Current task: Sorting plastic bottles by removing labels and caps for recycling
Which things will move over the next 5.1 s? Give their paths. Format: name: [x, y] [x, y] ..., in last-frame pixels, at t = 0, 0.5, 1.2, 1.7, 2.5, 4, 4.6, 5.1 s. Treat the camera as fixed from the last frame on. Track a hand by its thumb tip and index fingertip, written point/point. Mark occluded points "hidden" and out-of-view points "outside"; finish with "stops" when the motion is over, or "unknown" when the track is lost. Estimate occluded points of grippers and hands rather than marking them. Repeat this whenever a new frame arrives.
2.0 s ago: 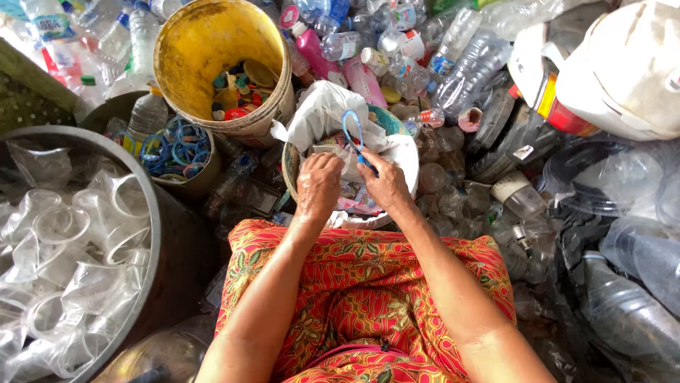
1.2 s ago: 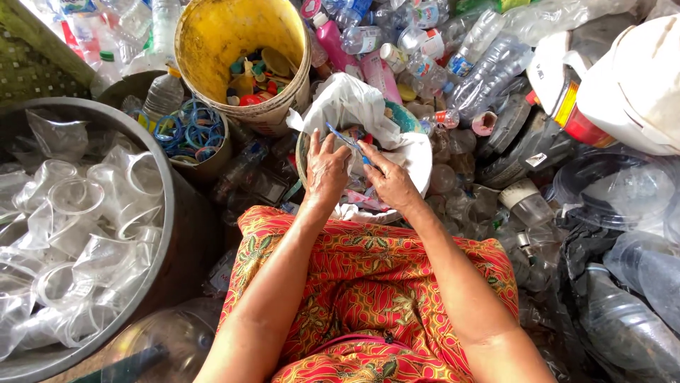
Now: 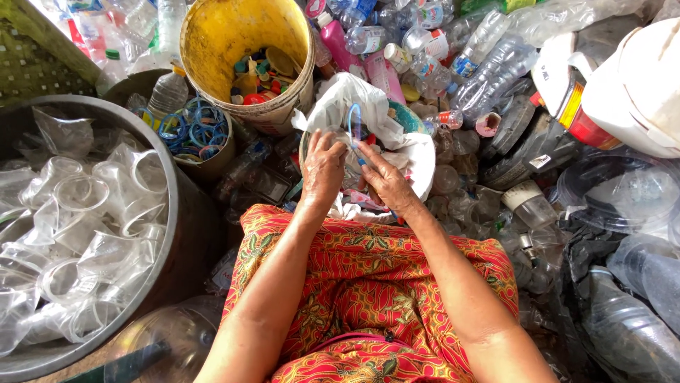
blue utility knife: [360, 162] [360, 160] [314, 129] [221, 132] [484, 150] [410, 139] [415, 106] [414, 101]
clear plastic cup: [347, 157] [349, 163] [214, 155] outside hidden hidden hidden hidden
blue plastic cup rim: [354, 124] [351, 129] [297, 109] [196, 133] hidden hidden hidden hidden
small clear bottle with blue neck: hidden hidden hidden hidden hidden [361, 121] [363, 118] [377, 179]
light blue bottle cap: hidden hidden hidden hidden hidden [349, 77] [378, 92] [395, 121]
left hand: [347, 152]/[347, 149] [351, 157]/[349, 158] [212, 159]/[211, 154] [35, 261]/[33, 252] [365, 158]/[374, 144] [361, 98]/[356, 101] [378, 122]/[364, 99] [393, 160]/[394, 146]
right hand: [366, 166]/[360, 143] [361, 170]/[354, 145] [321, 140]/[318, 115] [220, 139]/[217, 119] [476, 154]/[478, 154] [381, 145]/[381, 127] [393, 109]/[400, 123] [393, 124]/[388, 120]

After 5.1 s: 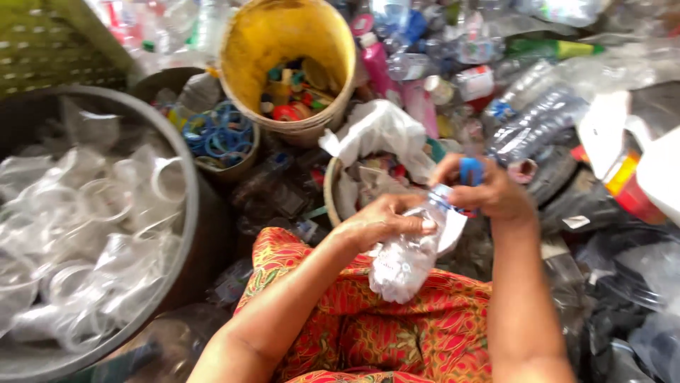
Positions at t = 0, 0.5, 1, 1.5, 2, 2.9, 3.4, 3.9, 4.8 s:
blue utility knife: [470, 172] [370, 154] [406, 179] [402, 199] [393, 201] [427, 201] [428, 220] [480, 189] [428, 183]
small clear bottle with blue neck: [412, 247] [327, 156] [372, 155] [370, 166] [374, 167] [395, 182] [363, 165] [388, 187] [401, 214]
left hand: [433, 228]/[434, 209] [313, 134]/[307, 131] [376, 142]/[366, 141] [374, 147]/[359, 130] [381, 147]/[364, 126] [400, 164]/[388, 157] [346, 138]/[337, 134] [395, 173]/[382, 165] [410, 204]/[400, 195]
right hand: [441, 193]/[436, 186] [347, 162]/[352, 158] [370, 180]/[385, 181] [403, 206]/[402, 204] [393, 207]/[397, 209] [417, 192]/[428, 183] [408, 221]/[413, 216] [448, 190]/[454, 189] [396, 200]/[418, 201]

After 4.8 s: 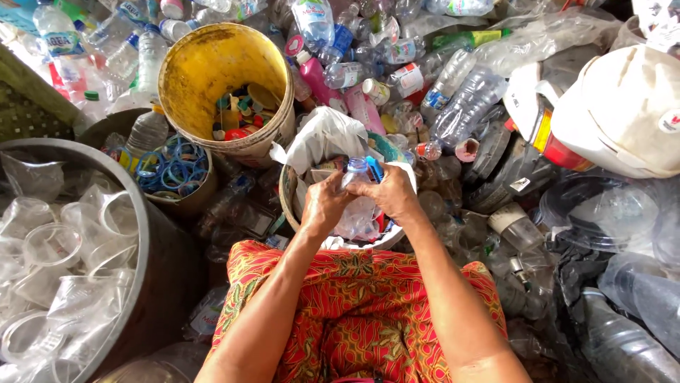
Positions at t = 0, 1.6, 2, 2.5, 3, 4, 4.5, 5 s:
blue utility knife: [374, 169] hidden [449, 149] [437, 149] [376, 188] [387, 175] [379, 157] [410, 177]
small clear bottle with red label: [425, 151] [425, 151] [428, 143] [413, 92] [330, 159] [346, 165] [349, 166] [384, 178]
left hand: [362, 192]/[352, 186] [367, 182]/[367, 173] [365, 184]/[369, 182] [374, 159]/[372, 155] [336, 141]/[326, 129] [332, 136]/[342, 137] [363, 172]/[355, 161] [391, 205]/[383, 213]
right hand: [348, 190]/[369, 188] [629, 333]/[618, 327] [431, 155]/[452, 145] [439, 102]/[431, 119] [371, 187]/[370, 186] [369, 170]/[370, 172] [353, 164]/[360, 152] [396, 154]/[396, 157]

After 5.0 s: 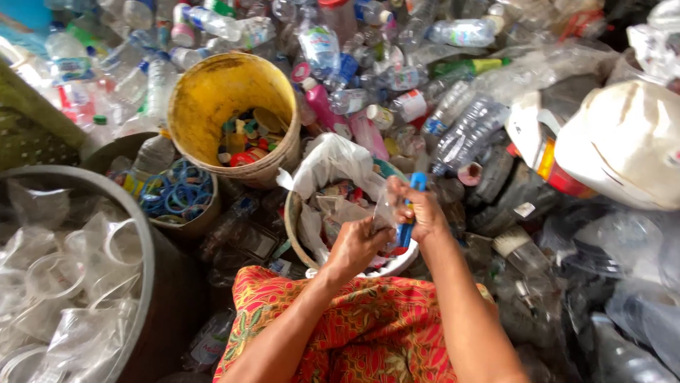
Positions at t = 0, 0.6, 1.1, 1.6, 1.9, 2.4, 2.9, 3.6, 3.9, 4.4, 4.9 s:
blue utility knife: [412, 202] [468, 229] [502, 245] [444, 175] [446, 153] [464, 136] [453, 134] [410, 132] [416, 147] [408, 157] [357, 147]
clear bottle with blue label: [447, 109] [447, 109] [447, 109] [447, 109] [447, 109] [434, 132] [440, 116] [389, 134] [361, 182] [366, 261] [321, 192]
blue bottle cap: hidden hidden hidden hidden hidden hidden hidden [370, 87] [379, 144] [393, 178] hidden
left hand: [394, 234]/[386, 242] [400, 222]/[402, 212] [367, 215]/[370, 210] [344, 230]/[355, 226] [342, 228]/[353, 223] [350, 224]/[359, 222] [351, 221]/[360, 220] [360, 177]/[358, 170] [379, 189]/[356, 172] [392, 242]/[388, 214] [337, 179]/[324, 170]

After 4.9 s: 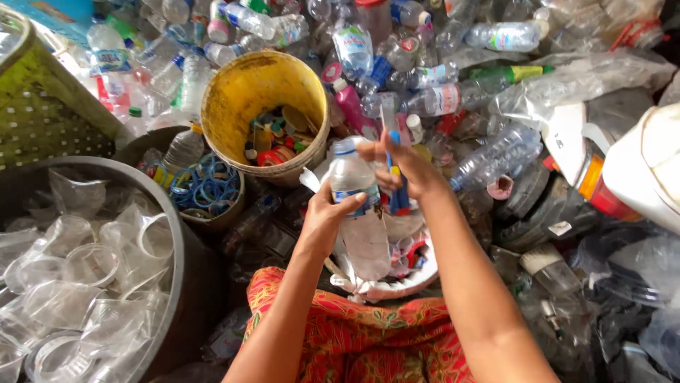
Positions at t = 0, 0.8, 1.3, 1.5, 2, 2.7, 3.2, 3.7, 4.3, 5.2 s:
blue utility knife: [395, 165] [433, 209] [446, 206] [414, 210] [444, 208] [456, 256] outside [530, 282] [446, 117] [445, 115]
clear bottle with blue label: [358, 211] [407, 194] [397, 202] [400, 189] [388, 192] [401, 207] outside hidden hidden hidden
large clear bottle with red-lettered white label: [444, 100] [444, 100] [444, 100] [444, 100] [444, 100] [444, 100] [444, 100] [444, 100] [449, 96] [421, 182]
left hand: [373, 197]/[360, 185] [411, 174]/[405, 172] [383, 165]/[378, 161] [389, 167]/[381, 160] [358, 153]/[353, 151] [346, 161]/[350, 163] [389, 199]/[394, 202] [377, 197]/[380, 195] [373, 225]/[382, 221] [404, 163]/[396, 133]
right hand: [376, 142]/[362, 149] [405, 214]/[422, 219] [429, 199]/[431, 207] [397, 209]/[412, 218] [420, 215]/[428, 211] [441, 201]/[438, 216] outside outside [413, 113]/[409, 102] [406, 136]/[407, 112]

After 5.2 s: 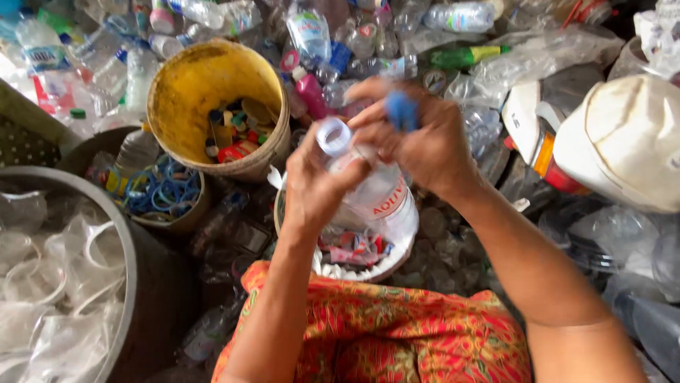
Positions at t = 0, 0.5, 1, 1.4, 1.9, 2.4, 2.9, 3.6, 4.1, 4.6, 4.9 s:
blue utility knife: [401, 111] [372, 205] [375, 214] [402, 206] [380, 188] [379, 195] [384, 194] [437, 182] [428, 193] [523, 184] [602, 248]
large clear bottle with red-lettered white label: [377, 197] [350, 204] [337, 204] [336, 208] [343, 219] [322, 221] [327, 191] [316, 209] [378, 212] [444, 221] [526, 302]
left hand: [361, 167]/[350, 132] [310, 146]/[307, 151] [310, 149]/[300, 150] [280, 142]/[278, 145] [284, 146]/[294, 148] [235, 152]/[254, 146] [282, 134]/[276, 141] [306, 150]/[285, 142] [400, 212]/[373, 162] [443, 251]/[409, 175] [515, 295]/[491, 265]
right hand: [357, 138]/[356, 110] [368, 211]/[376, 208] [374, 225]/[379, 219] [375, 203]/[381, 185] [369, 201]/[373, 201] [357, 205]/[356, 208] [343, 196]/[355, 167] [412, 169]/[414, 174] [388, 210]/[397, 157] [465, 170]/[485, 174] [561, 225]/[566, 240]

